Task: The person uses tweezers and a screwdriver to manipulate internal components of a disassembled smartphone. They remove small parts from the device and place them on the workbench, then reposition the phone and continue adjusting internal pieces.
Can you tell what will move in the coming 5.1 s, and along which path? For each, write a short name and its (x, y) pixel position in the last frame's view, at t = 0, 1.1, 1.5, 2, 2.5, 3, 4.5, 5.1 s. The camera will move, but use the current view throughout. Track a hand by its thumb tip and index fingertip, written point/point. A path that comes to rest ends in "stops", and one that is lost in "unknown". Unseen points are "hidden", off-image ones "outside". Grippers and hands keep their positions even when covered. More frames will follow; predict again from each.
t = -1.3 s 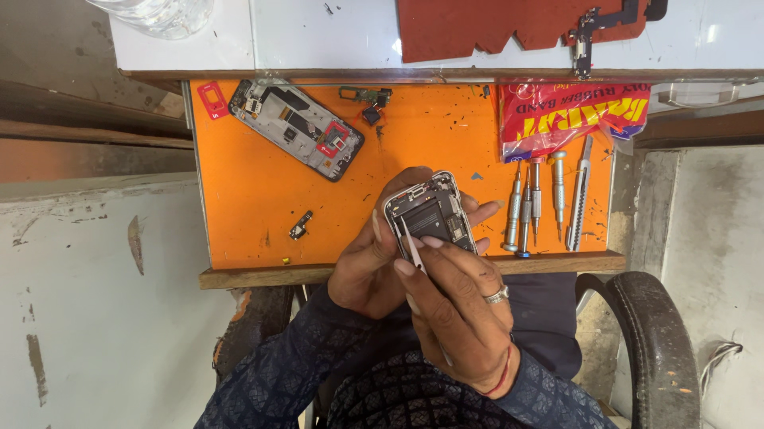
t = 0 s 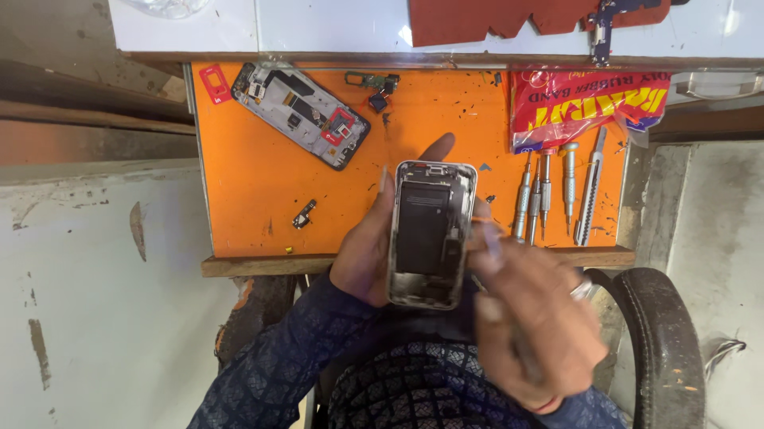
opened silver phone with black battery: (431, 234) (391, 198) (424, 218) (436, 246) (434, 248) (444, 231) (449, 228) (442, 225)
metal tweezers: (493, 253) (475, 166) (426, 154) stops
silver screwdriver with red cap: (546, 192) (546, 192) (546, 192) (542, 174) (576, 173) (517, 209) (505, 208) (492, 194)
left hand: (376, 174)/(447, 145) (377, 164)/(407, 145) (423, 197)/(438, 161) (431, 222)/(465, 163) (428, 224)/(468, 166) (447, 218)/(457, 153) (448, 217)/(457, 149) (447, 211)/(449, 146)
right hand: (487, 280)/(486, 249) (462, 218)/(460, 182) (553, 178)/(567, 160) (544, 184)/(556, 158) (578, 174)/(597, 169) (546, 222)/(563, 219) (525, 226)/(540, 225) (512, 193)/(511, 191)

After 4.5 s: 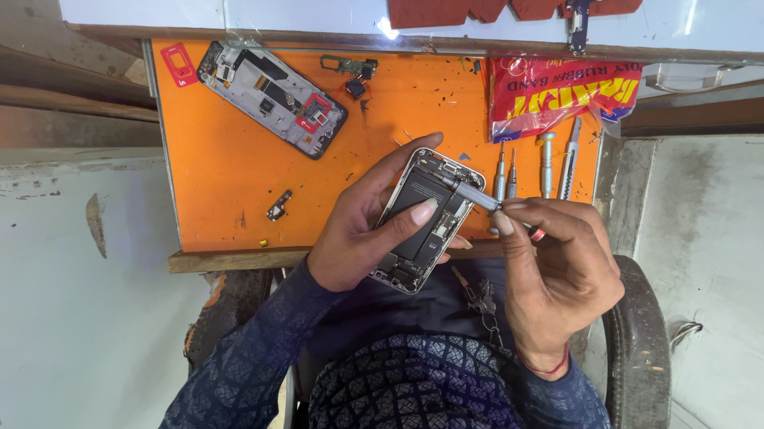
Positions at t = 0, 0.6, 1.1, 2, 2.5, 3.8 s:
opened silver phone with black battery: (427, 220) (420, 217) (407, 211) (407, 208) (406, 207) (401, 203)
silver screwdriver with red cap: (483, 199) (470, 184) (450, 176) (459, 172) (450, 172) (449, 169)
left hand: (426, 208)/(434, 139) (425, 202)/(426, 136) (411, 191)/(409, 134) (414, 191)/(411, 133) (412, 189)/(408, 134) (407, 187)/(399, 132)
right hand: (503, 217)/(518, 216) (490, 184)/(489, 181) (461, 180)/(463, 176) (459, 175)/(478, 146) (452, 170)/(470, 147) (441, 170)/(457, 151)

